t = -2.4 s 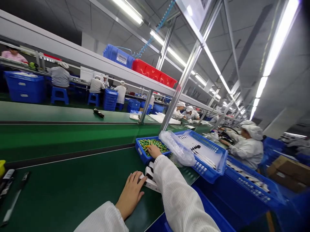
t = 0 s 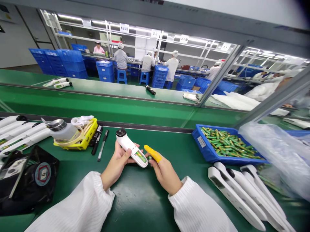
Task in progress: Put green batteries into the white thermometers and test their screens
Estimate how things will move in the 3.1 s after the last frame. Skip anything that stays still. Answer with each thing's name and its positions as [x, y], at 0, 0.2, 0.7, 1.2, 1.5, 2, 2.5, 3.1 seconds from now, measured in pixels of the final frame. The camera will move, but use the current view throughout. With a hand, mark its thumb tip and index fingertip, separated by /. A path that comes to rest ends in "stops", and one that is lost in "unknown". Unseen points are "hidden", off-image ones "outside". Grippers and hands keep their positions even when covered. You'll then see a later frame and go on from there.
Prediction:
white thermometer: [131, 148] [136, 153] [131, 151] [131, 150] [136, 154] [130, 152] [120, 139] [118, 147]
green battery: [140, 156] [145, 161] [142, 160] [139, 159] [140, 165] [127, 164] [121, 160] [115, 156]
green battery: hidden [149, 164] [141, 156] [141, 157] [142, 163] [130, 164] [123, 161] [116, 156]
left hand: [133, 147]/[129, 140] [139, 153]/[133, 143] [134, 148]/[128, 142] [133, 148]/[129, 140] [137, 155]/[132, 141] [133, 147]/[135, 138] [119, 144]/[118, 131] [190, 186]/[205, 181]
right hand: [149, 160]/[142, 151] [146, 163]/[144, 159] [144, 165]/[141, 163] [144, 164]/[143, 163] [141, 168]/[144, 163] [146, 159]/[144, 159] [216, 146]/[213, 140] [210, 142]/[212, 139]

